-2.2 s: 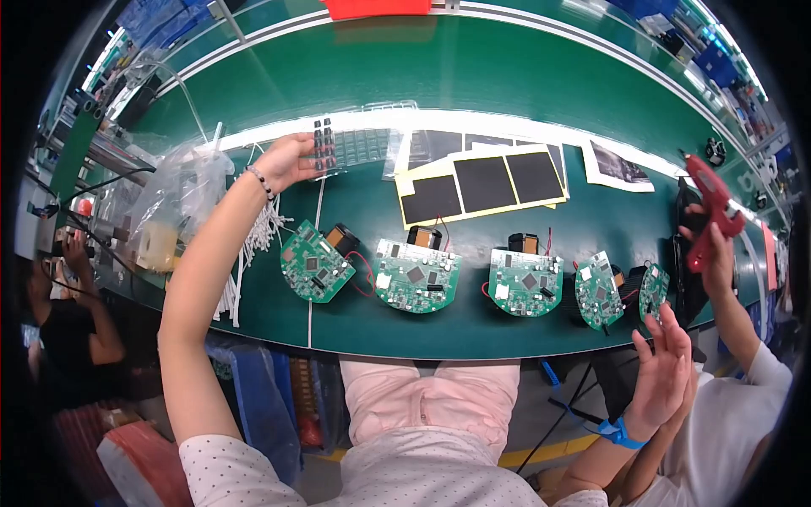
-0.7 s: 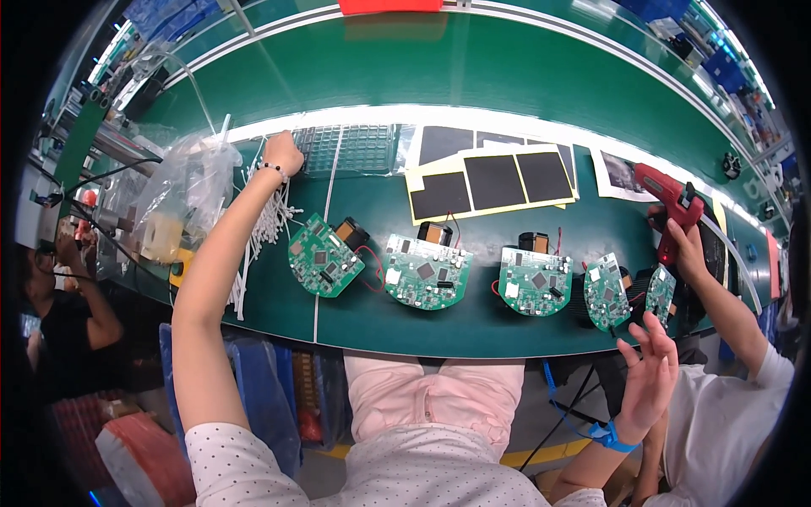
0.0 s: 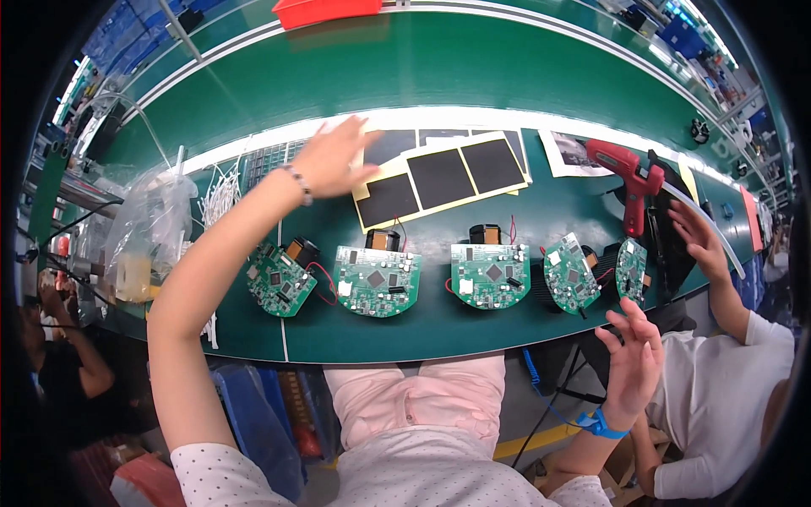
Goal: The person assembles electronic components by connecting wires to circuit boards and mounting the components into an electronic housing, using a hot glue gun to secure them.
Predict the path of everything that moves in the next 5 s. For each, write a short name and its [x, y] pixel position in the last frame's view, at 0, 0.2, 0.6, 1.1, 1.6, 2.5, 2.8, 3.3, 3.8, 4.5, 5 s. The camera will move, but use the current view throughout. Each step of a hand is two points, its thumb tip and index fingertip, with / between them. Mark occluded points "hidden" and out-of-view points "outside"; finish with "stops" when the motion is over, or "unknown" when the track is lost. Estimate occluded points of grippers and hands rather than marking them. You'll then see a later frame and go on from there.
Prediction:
stack of black adhesive pad sheets: [441, 172] [445, 171] [478, 170] [471, 171] stops
green circuit board assembly: [378, 280] [378, 280] [378, 280] [378, 280] [378, 280] [378, 280] [378, 280] [378, 280] [378, 280] [384, 328] [383, 328]
small black memory card: hidden hidden hidden hidden hidden hidden [432, 381] [413, 380] [328, 349] [355, 332] [356, 333]
left hand: [372, 171]/[373, 131] [423, 201]/[427, 149] [463, 195]/[460, 149] [252, 202]/[252, 192] [258, 203]/[258, 193] [319, 296]/[336, 286] [404, 392]/[421, 381] [410, 383]/[413, 371] [318, 348]/[320, 344] [349, 329]/[347, 338] [349, 328]/[346, 340]

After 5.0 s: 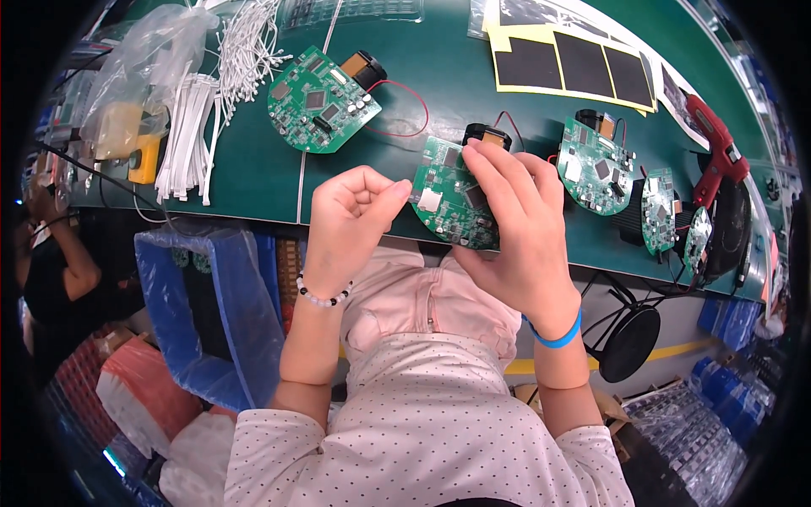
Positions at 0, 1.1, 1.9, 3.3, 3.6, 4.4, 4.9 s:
green circuit board assembly: [321, 101] [321, 101] [321, 101] [321, 101] [321, 101] [332, 98] [298, 138]
green circuit board assembly: [461, 194] [459, 189] [457, 196] [481, 178] stops
small black memory card: hidden hidden hidden hidden hidden [204, 239] [230, 188]
left hand: [404, 187]/[397, 203] [413, 217]/[418, 193] [295, 24]/[298, 15] unknown
right hand: [476, 241]/[472, 153] [468, 241]/[471, 146] [465, 242]/[479, 148] [467, 250]/[491, 145] [426, 264]/[420, 185] [348, 128]/[339, 37] [332, 158]/[281, 100]

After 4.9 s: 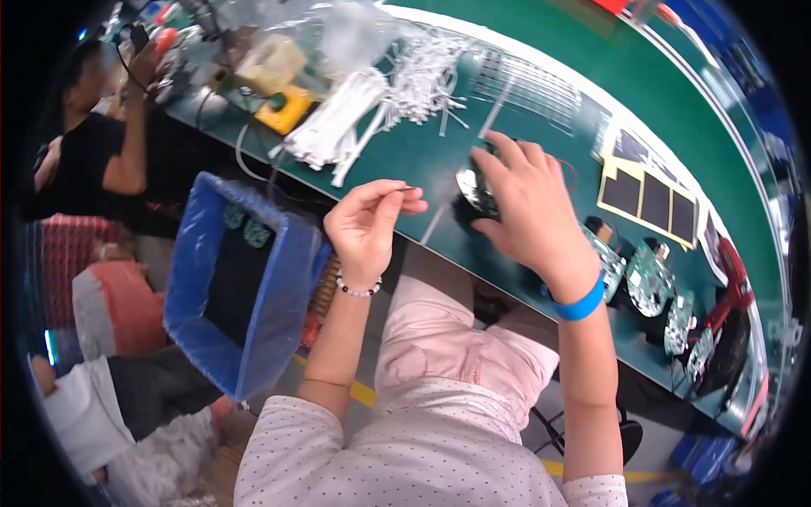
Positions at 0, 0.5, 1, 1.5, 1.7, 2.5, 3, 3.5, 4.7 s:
green circuit board assembly: [482, 185] [519, 189] [519, 189] [508, 186] [510, 186] [511, 187] stops
small black memory card: [408, 190] [475, 235] [476, 229] [460, 175] [464, 176] [466, 175] hidden hidden hidden
left hand: [396, 194]/[400, 183] [468, 230]/[471, 221] [461, 222]/[474, 234] [455, 170]/[450, 178] [460, 171]/[453, 180] [460, 183]/[457, 177] [463, 199]/[464, 177] [467, 196]/[472, 179] [703, 378]/[704, 359]
right hand: [490, 212]/[482, 149] [491, 253]/[496, 236] [499, 255]/[494, 231] [504, 233]/[515, 201] [501, 235]/[514, 200] [499, 240]/[514, 200] [499, 241]/[509, 202] [507, 240]/[508, 204] [589, 394]/[603, 385]

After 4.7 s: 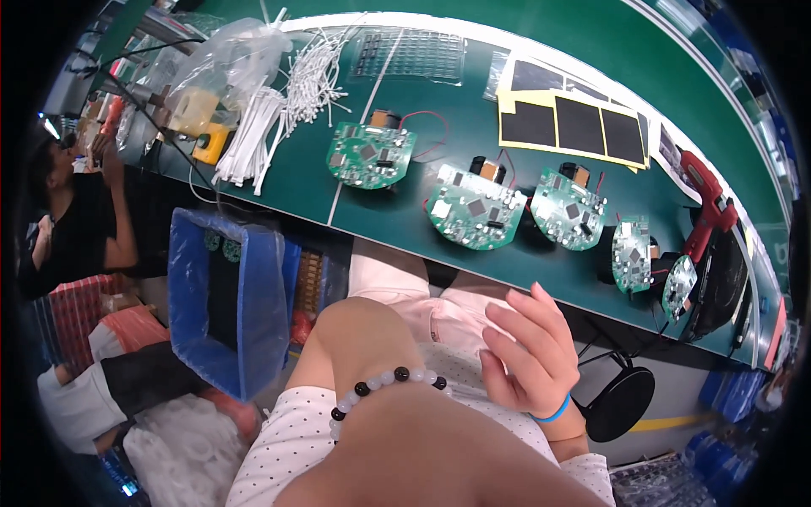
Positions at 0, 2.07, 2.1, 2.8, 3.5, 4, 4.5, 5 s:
small black memory card: hidden [491, 308] [493, 309] [485, 258] [525, 197] [527, 197] [522, 206] hidden
left hand: [496, 319]/[500, 288] [465, 311]/[484, 312] [468, 311]/[486, 312] [472, 256]/[473, 253] [521, 192]/[508, 188] [525, 194]/[511, 189] [512, 203]/[501, 195] [514, 201]/[512, 197]
right hand: [488, 344]/[489, 332] [496, 313]/[473, 325] [497, 313]/[474, 328] [506, 288]/[515, 284] [546, 239]/[572, 193] [545, 242]/[573, 197] [535, 249]/[565, 200] [542, 242]/[564, 201]

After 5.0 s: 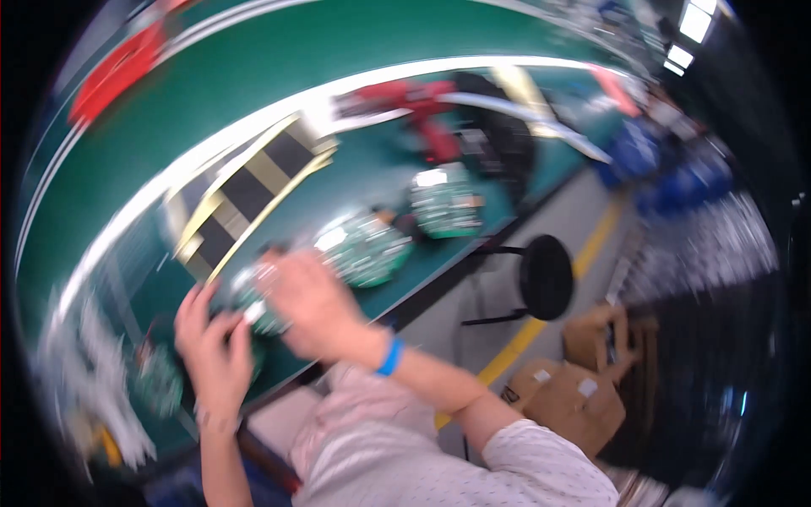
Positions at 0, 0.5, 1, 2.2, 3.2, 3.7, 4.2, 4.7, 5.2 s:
left hand: [239, 324]/[235, 324] [233, 320]/[224, 330] [248, 329]/[237, 321] [233, 313]/[230, 325] [87, 399]/[82, 391] [89, 354]/[88, 349] [107, 292]/[108, 286] [104, 289]/[101, 284] [262, 439]/[264, 432]
right hand: [290, 320]/[265, 281] [274, 325]/[252, 285] [293, 323]/[261, 284] [271, 325]/[252, 284] [292, 379]/[272, 363] [311, 374]/[303, 373] [286, 365]/[292, 367] [282, 367]/[292, 369] [273, 406]/[275, 423]

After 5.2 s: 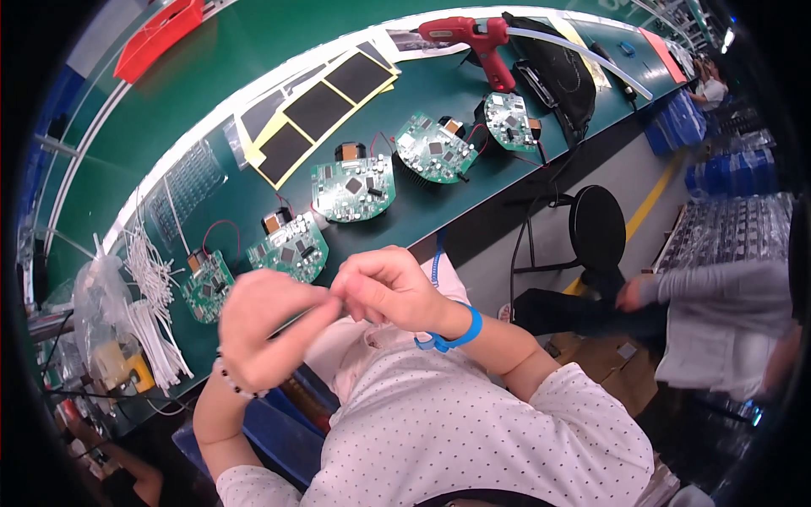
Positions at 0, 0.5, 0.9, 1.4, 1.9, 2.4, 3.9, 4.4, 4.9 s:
green circuit board assembly: [435, 148] [435, 148] [435, 148] [435, 148] hidden hidden [435, 166] stops
small black memory card: hidden [369, 284] [373, 272] outside hidden hidden [400, 167] hidden hidden
left hand: [323, 320]/[329, 306] [339, 285]/[344, 266] [363, 271]/[360, 267] [348, 176]/[343, 171] unknown
right hand: [343, 279]/[340, 303] [374, 279]/[374, 278] [377, 274]/[380, 274] [428, 169]/[436, 131] [355, 160]/[362, 124] [411, 152]/[425, 122] [447, 196]/[435, 157] [444, 196]/[433, 159] [441, 195]/[426, 158]

